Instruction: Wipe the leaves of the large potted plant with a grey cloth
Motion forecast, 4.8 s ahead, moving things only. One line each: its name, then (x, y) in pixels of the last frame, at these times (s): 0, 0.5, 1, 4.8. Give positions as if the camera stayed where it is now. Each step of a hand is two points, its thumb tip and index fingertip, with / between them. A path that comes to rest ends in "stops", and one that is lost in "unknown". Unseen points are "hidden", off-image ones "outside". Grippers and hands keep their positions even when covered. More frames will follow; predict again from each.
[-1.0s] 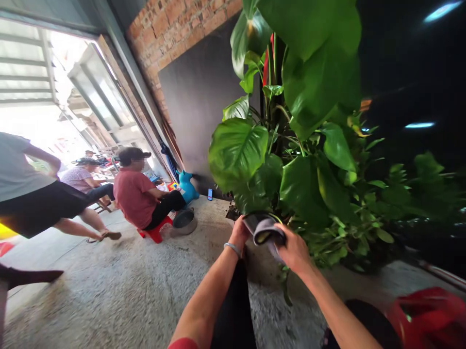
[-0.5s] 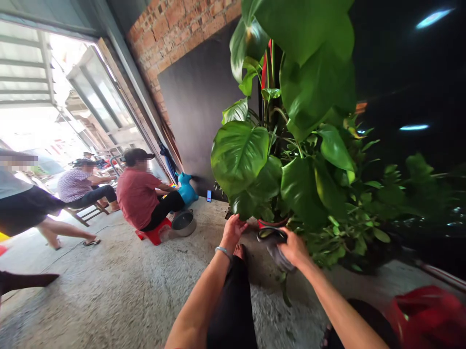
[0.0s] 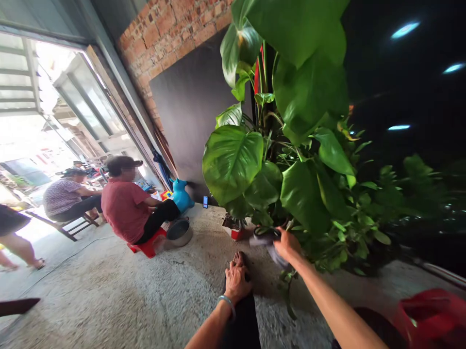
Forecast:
grey and yellow cloth: (272, 249) (267, 245) (287, 256) (262, 204)
left hand: (249, 286)/(251, 280) (247, 280)/(249, 276) (248, 280)/(250, 277) (260, 216)/(257, 211)

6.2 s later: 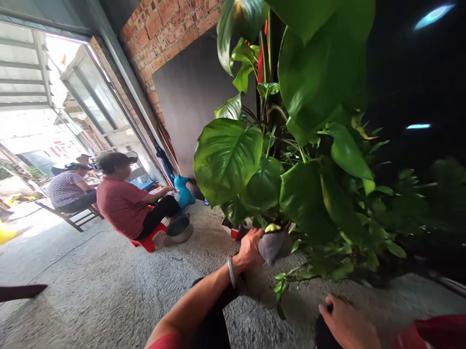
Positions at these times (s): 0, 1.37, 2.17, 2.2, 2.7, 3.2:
grey and yellow cloth: (274, 243) (276, 190) (279, 277) (277, 252) (243, 214) (283, 264)
left hand: (267, 252)/(266, 242) (275, 209)/(264, 202) (264, 269)/(262, 255) (262, 253)/(259, 240) (239, 222)/(232, 216) (269, 259)/(267, 250)
right hand: (326, 302)/(326, 306) (313, 295)/(311, 298) (315, 298)/(314, 303) (314, 298)/(313, 303) (316, 297)/(315, 307) (317, 297)/(315, 303)

